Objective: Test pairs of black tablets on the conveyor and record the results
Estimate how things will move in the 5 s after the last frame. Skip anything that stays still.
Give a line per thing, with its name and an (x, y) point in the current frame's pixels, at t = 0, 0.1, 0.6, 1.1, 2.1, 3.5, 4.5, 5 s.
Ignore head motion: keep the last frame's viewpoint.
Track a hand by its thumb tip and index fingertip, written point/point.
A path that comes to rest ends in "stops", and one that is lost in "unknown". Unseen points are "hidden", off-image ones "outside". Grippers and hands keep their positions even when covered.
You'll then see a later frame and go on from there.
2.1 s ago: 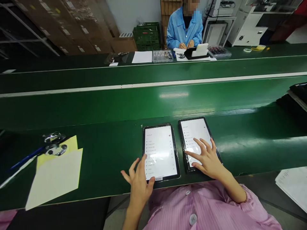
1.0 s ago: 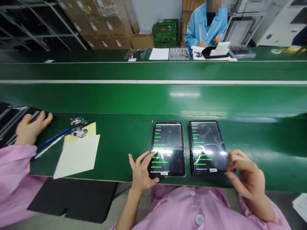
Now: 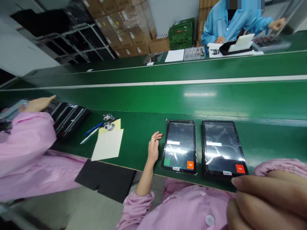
left hand: (155, 140)/(158, 132) (158, 139)/(160, 132) (164, 126)/(166, 121) (188, 134)/(193, 132) (187, 139)/(191, 128) (197, 120)/(198, 124) (185, 124)/(190, 117) (186, 125)/(189, 120)
right hand: (216, 207)/(216, 220) (211, 179)/(216, 189) (231, 145)/(228, 144) (237, 119)/(228, 118) (237, 123)/(226, 125) (236, 118)/(231, 126) (247, 119)/(232, 122) (231, 122)/(237, 112)

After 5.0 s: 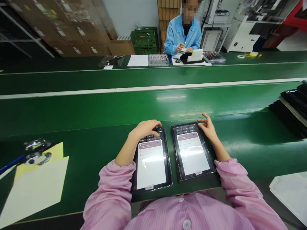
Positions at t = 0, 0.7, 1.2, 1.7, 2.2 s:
left hand: (157, 134)/(160, 127) (158, 155)/(166, 129) (162, 155)/(167, 138) (167, 151)/(168, 140) (158, 135)/(167, 136)
right hand: (198, 123)/(201, 113) (198, 142)/(201, 123) (197, 142)/(201, 124) (202, 136)/(202, 134) (203, 135)/(202, 130)

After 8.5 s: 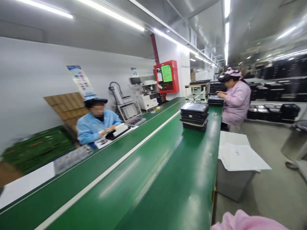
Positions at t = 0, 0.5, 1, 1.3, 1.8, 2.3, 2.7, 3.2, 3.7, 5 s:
black tablet: hidden hidden (184, 141) (188, 134) stops
black tablet: hidden hidden (184, 144) (189, 138) stops
white paper record form: (241, 158) (241, 158) (241, 158) (241, 158) (241, 160) (240, 157) (245, 148) (237, 133) (184, 177) (186, 180)
white pen: (237, 151) (237, 151) (237, 151) (237, 151) hidden hidden hidden hidden (193, 183) (184, 164)
stacked pair of tablets with lit screen: hidden hidden hidden hidden hidden hidden hidden outside outside (95, 215)

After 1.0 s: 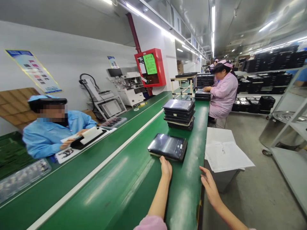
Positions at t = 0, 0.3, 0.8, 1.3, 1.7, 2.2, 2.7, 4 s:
black tablet: (168, 145) (173, 137) stops
black tablet: (168, 149) (173, 141) stops
white paper record form: (227, 157) (227, 157) (226, 156) (225, 155) (230, 145) (223, 133) (166, 192) (167, 197)
white pen: (223, 149) (223, 149) hidden hidden hidden hidden (175, 201) (164, 179)
left hand: (165, 156)/(168, 150) (204, 194)/(209, 186) (199, 188)/(205, 183) (200, 185)/(206, 182) (201, 188)/(205, 184) (198, 203)/(197, 185) outside outside
right hand: (203, 176)/(200, 168) (221, 168)/(217, 164) (216, 142)/(218, 142) (229, 171)/(225, 166) (230, 146)/(233, 149) (218, 143)/(219, 142) (178, 213)/(172, 203) (159, 179)/(158, 179)

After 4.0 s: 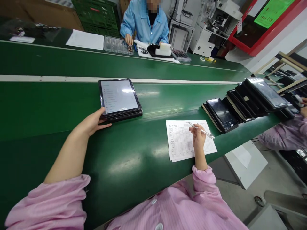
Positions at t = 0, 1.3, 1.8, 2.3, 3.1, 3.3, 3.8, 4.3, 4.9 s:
white paper record form: (189, 139) (189, 139) (189, 139) (189, 139) (177, 132) stops
white pen: (201, 130) (202, 128) (200, 128) (197, 131) (183, 148) (182, 147) (182, 149) stops
stacked pair of tablets with lit screen: (120, 100) hidden (97, 133) (76, 168) stops
right hand: (199, 127)/(194, 126) (199, 124)/(194, 124) (195, 125)/(192, 128) (186, 128)/(189, 130) (165, 150)/(171, 151) (167, 147)/(174, 152) (166, 148)/(172, 153) stops

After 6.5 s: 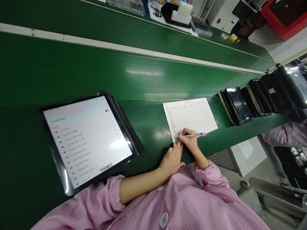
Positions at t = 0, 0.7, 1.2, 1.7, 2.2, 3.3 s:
white pen: (193, 135) (192, 135) (193, 135) (194, 134) (194, 135) (214, 130)
right hand: (179, 132)/(184, 138) (179, 133)/(184, 138) (179, 133)/(185, 138) (180, 132)/(185, 138) (180, 132)/(185, 138) (200, 126)/(204, 132)

